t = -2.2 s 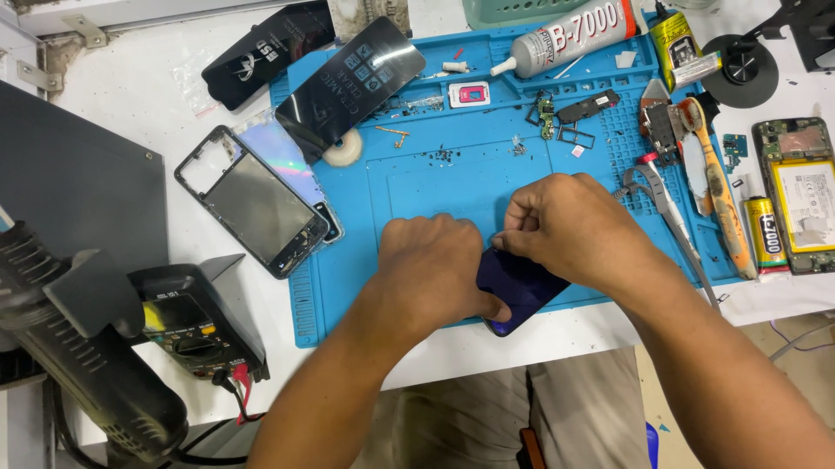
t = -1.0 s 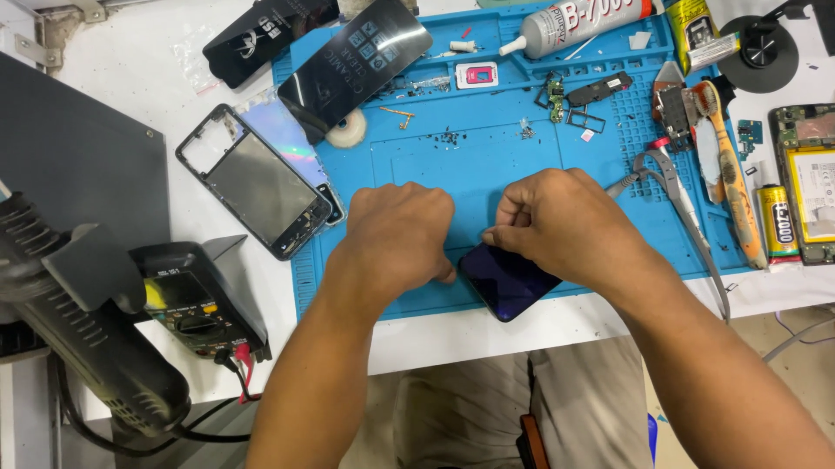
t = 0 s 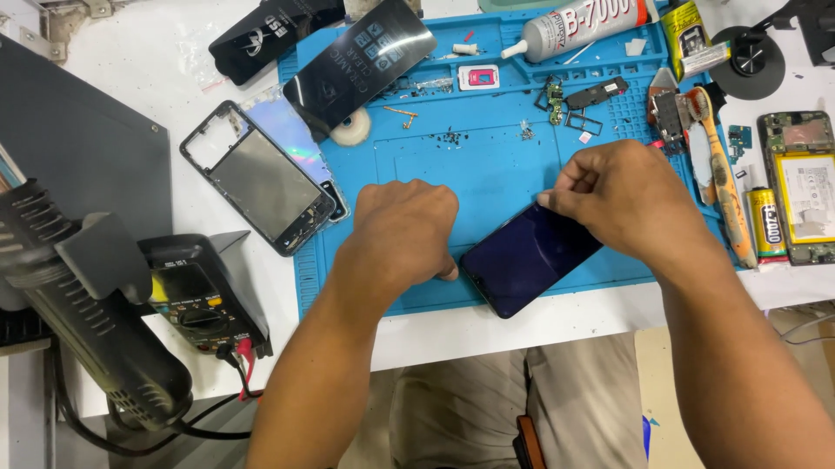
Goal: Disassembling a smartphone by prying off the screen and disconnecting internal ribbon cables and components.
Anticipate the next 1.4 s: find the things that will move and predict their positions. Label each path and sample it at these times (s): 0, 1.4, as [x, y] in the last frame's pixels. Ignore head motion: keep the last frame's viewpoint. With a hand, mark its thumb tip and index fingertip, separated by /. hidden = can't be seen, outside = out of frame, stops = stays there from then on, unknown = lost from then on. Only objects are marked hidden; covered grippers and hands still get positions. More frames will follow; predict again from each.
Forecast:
dark blue-screened smartphone: [538, 251] [553, 243]
left hand: [446, 280]/[423, 252] [528, 314]/[492, 239]
right hand: [546, 201]/[564, 210] [612, 229]/[598, 162]

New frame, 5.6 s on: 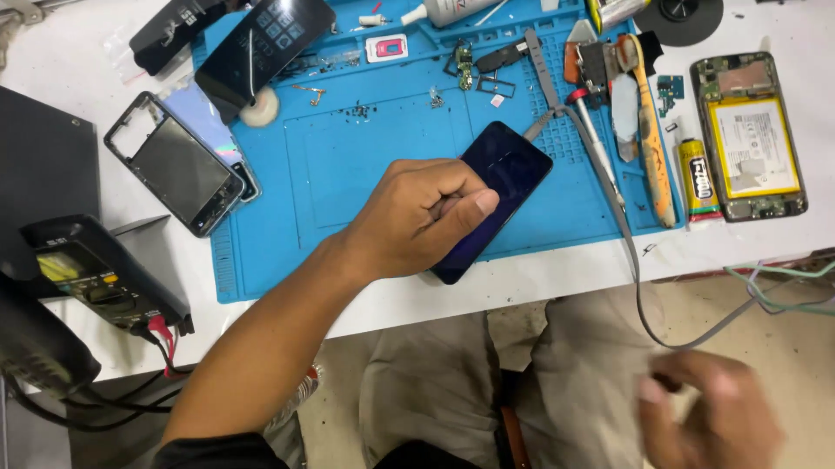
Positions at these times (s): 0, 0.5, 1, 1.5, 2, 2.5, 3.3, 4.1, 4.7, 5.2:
dark blue-screened smartphone: [496, 195] [496, 195] [496, 195] [496, 195] [479, 199] [468, 200] stops
small clear plastic pry sheet: hidden [510, 250] [506, 255] [505, 282] [502, 301] [470, 300] stops
left hand: [488, 193]/[475, 218] [495, 254]/[489, 261] [499, 256]/[492, 265] [498, 279]/[491, 288] [443, 259]/[450, 243] [436, 276]/[416, 266] [413, 263]/[397, 302] [442, 264]/[417, 273] [425, 263]/[402, 301] [416, 256]/[420, 291]
right hand: [610, 363]/[620, 342] [509, 314]/[518, 249] [506, 322]/[514, 254] [520, 285]/[510, 268] [514, 294]/[504, 298] [484, 294]/[474, 293] [484, 293]/[475, 298] [489, 293]/[471, 290] [492, 296]/[474, 293] [493, 298]/[475, 296]

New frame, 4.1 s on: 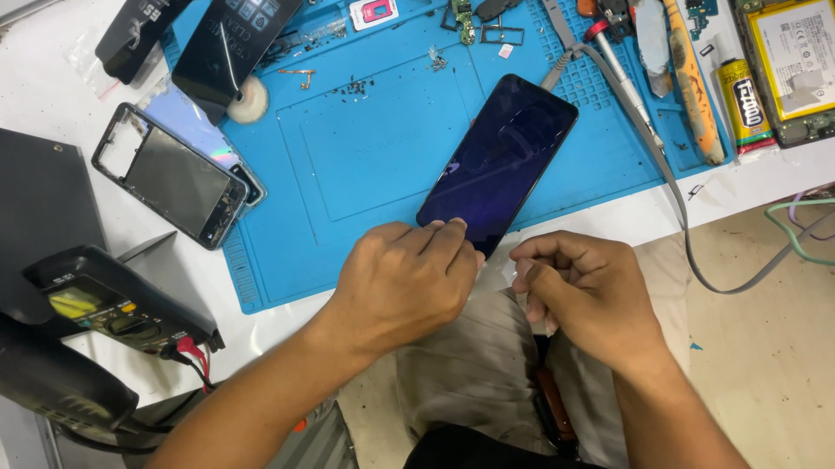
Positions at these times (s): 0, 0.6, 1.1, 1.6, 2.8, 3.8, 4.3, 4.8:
left hand: [480, 242]/[452, 254] [458, 242]/[441, 286] [450, 236]/[459, 273] [442, 246]/[456, 280] [456, 249]/[467, 263] [481, 245]/[480, 254] [480, 250]/[479, 254] [483, 242]/[482, 249]

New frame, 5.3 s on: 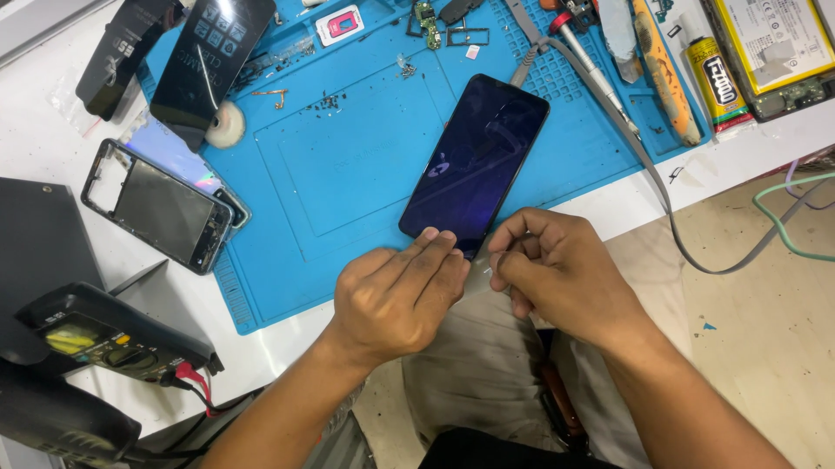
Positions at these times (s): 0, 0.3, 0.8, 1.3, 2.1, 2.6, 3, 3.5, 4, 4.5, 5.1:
left hand: [459, 247]/[461, 254] [457, 246]/[460, 254] [460, 251]/[459, 256] [462, 249]/[460, 256] [464, 254]/[461, 252] [463, 250]/[466, 259] [463, 257]/[464, 265] [465, 262]/[463, 263] [456, 250]/[447, 257] [452, 250]/[446, 261] [450, 248]/[444, 264]

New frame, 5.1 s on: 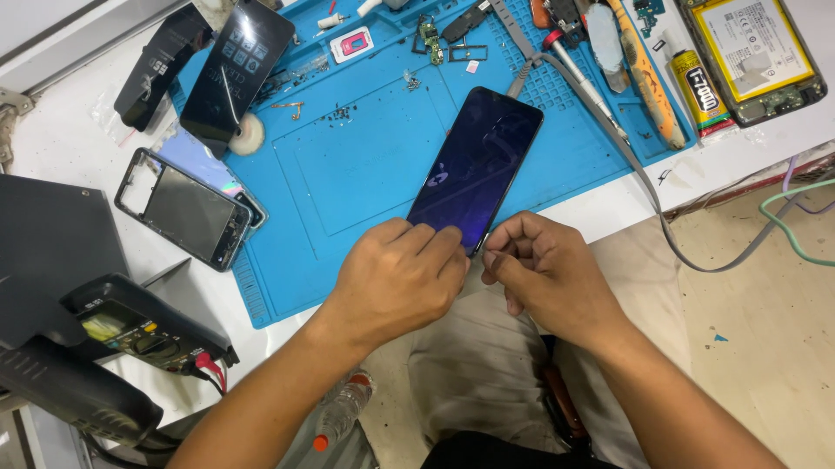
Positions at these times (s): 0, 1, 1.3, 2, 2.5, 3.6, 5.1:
small clear plastic pry sheet: [479, 253] [480, 254] [480, 254] [478, 255] [499, 273] [508, 275] [506, 274]
left hand: [451, 240]/[446, 257] [451, 245]/[446, 266] [449, 247]/[446, 262] [451, 243]/[450, 259] [451, 246]/[449, 254] [463, 242]/[451, 232] [457, 250]/[442, 238]
right hand: [494, 261]/[486, 252] [491, 261]/[485, 251] [492, 262]/[487, 252] [489, 264]/[484, 254] [511, 277]/[505, 265] [518, 272]/[515, 264] [520, 272]/[516, 262]

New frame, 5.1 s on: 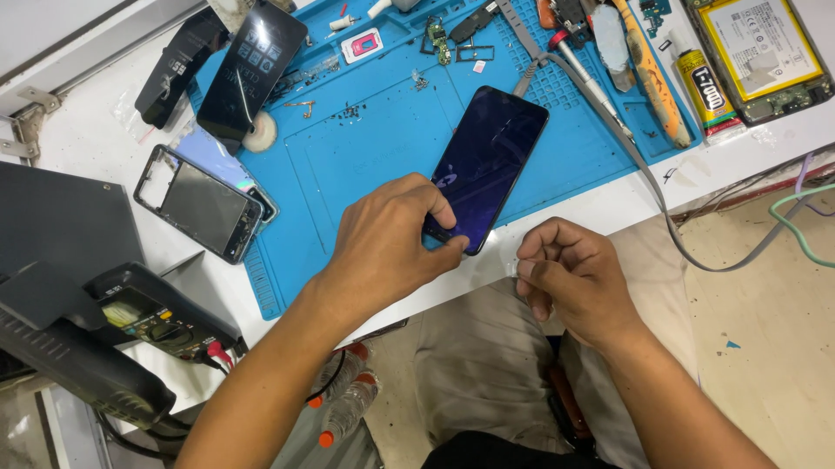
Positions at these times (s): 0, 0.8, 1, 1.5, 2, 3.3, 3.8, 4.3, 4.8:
dark blue-screened smartphone: [483, 171] [473, 170] [473, 170] [473, 170] [473, 170] [490, 164] [487, 170] [454, 196] [508, 293]
small clear plastic pry sheet: [511, 268] [565, 309] [575, 338] [575, 332] hidden hidden hidden hidden hidden
left hand: [462, 243]/[448, 231] [422, 253]/[388, 208] [403, 210]/[373, 166] [377, 120]/[353, 87] [381, 134]/[368, 107] [500, 186]/[452, 125] [510, 232]/[447, 127] [442, 263]/[433, 156] [492, 255]/[497, 253]
right hand: [525, 266]/[521, 257] [579, 308]/[566, 307] [581, 331]/[567, 330] [587, 327]/[582, 332] [591, 328]/[595, 346] [693, 336]/[668, 318] outside outside [548, 319]/[531, 243]

